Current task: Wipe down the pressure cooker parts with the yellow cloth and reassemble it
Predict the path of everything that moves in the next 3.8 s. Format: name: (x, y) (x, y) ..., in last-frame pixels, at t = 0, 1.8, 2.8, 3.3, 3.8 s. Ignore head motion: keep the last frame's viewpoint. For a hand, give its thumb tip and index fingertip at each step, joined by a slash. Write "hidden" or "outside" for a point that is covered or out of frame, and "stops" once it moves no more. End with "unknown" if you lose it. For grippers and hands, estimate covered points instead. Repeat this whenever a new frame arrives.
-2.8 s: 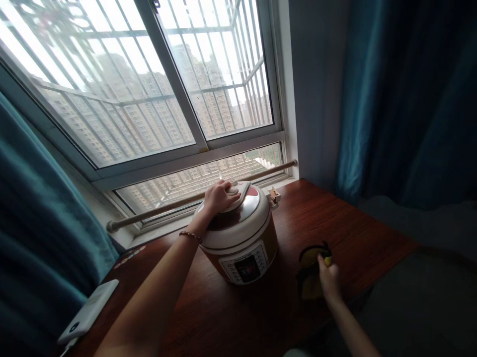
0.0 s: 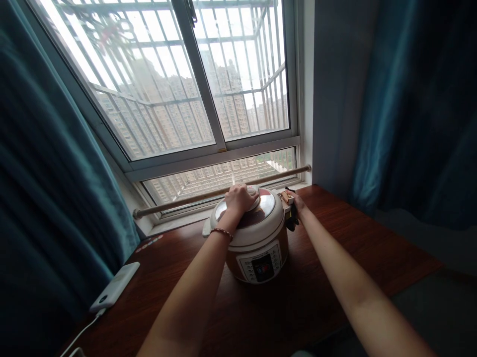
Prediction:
white and brown pressure cooker: (252, 236) (267, 231) (326, 213) stops
yellow cloth with black edging: (291, 211) (307, 205) (324, 256) (334, 289) (280, 309)
left hand: (258, 192)/(247, 191) (223, 223)/(222, 227) (288, 203)/(282, 207) (294, 306)/(298, 305) (265, 308)/(261, 301)
right hand: (286, 191)/(280, 196) (291, 190)/(291, 195) unknown

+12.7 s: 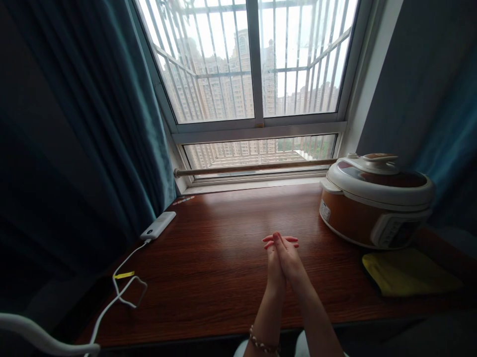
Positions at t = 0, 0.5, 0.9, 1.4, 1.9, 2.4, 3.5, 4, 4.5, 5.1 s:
yellow cloth with black edging: (408, 273) (408, 273) (408, 273) (408, 273) (398, 273) (264, 292) (236, 273) (196, 273) (173, 286) (175, 286)
left hand: (278, 236)/(293, 241) (284, 236)/(294, 242) (294, 237)/(295, 239) (294, 243)/(293, 245) (291, 245)/(292, 245) (295, 261)/(296, 265) (246, 277)/(249, 262) (206, 267)/(206, 256) (186, 275)/(183, 265) (190, 280)/(182, 271)

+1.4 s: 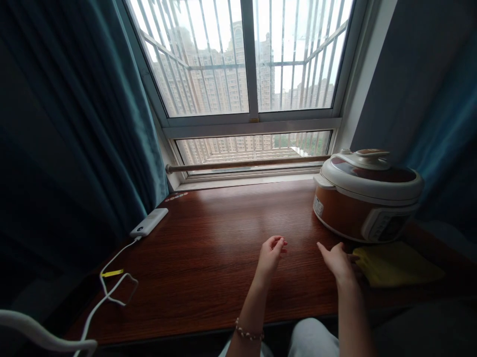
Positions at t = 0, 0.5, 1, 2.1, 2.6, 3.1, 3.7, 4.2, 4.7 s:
yellow cloth with black edging: (395, 266) (386, 266) (256, 287) (225, 270) (183, 271) (157, 285) (158, 284) (154, 286) (154, 286)
left hand: (286, 238)/(285, 240) (283, 240)/(284, 241) (287, 256)/(288, 260) (239, 272)/(242, 258) (198, 263)/(198, 252) (176, 272)/(174, 261) (181, 276)/(173, 268) (202, 264)/(202, 258) (312, 178)/(313, 188)
right hand: (321, 240)/(340, 247) (320, 248)/(330, 257) (291, 253)/(289, 259) (283, 259)/(283, 260) (284, 259)/(284, 261) (284, 259)/(285, 260) (283, 259)/(284, 259) (278, 260)/(278, 259) (277, 259)/(275, 259)

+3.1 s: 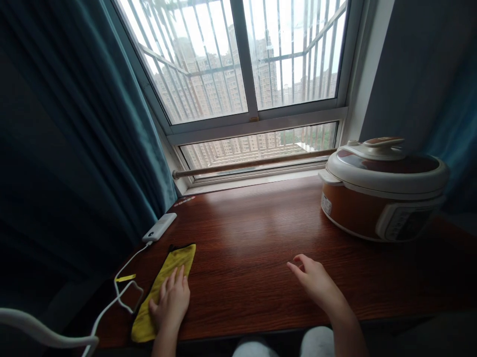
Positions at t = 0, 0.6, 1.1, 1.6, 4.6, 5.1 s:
white and brown pressure cooker: (380, 192) (380, 192) (380, 192) (380, 192) (197, 208) (187, 210)
left hand: (183, 276)/(182, 265) (187, 280)/(180, 272) (206, 268)/(207, 261) (315, 174)/(318, 185) unknown
right hand: (289, 262)/(291, 263) (288, 262)/(289, 262) (282, 263)/(283, 263) (280, 263)/(280, 262) (238, 168)/(238, 170) unknown

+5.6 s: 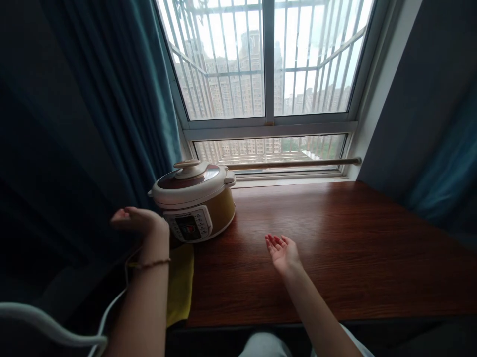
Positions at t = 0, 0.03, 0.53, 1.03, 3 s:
yellow cloth with black edging: (179, 284) (179, 284) (201, 278) (201, 274) (183, 274)
right hand: (280, 240)/(278, 237) (279, 240)/(278, 237) (280, 241)/(281, 241) (283, 239)/(285, 238) (281, 240)/(267, 233)

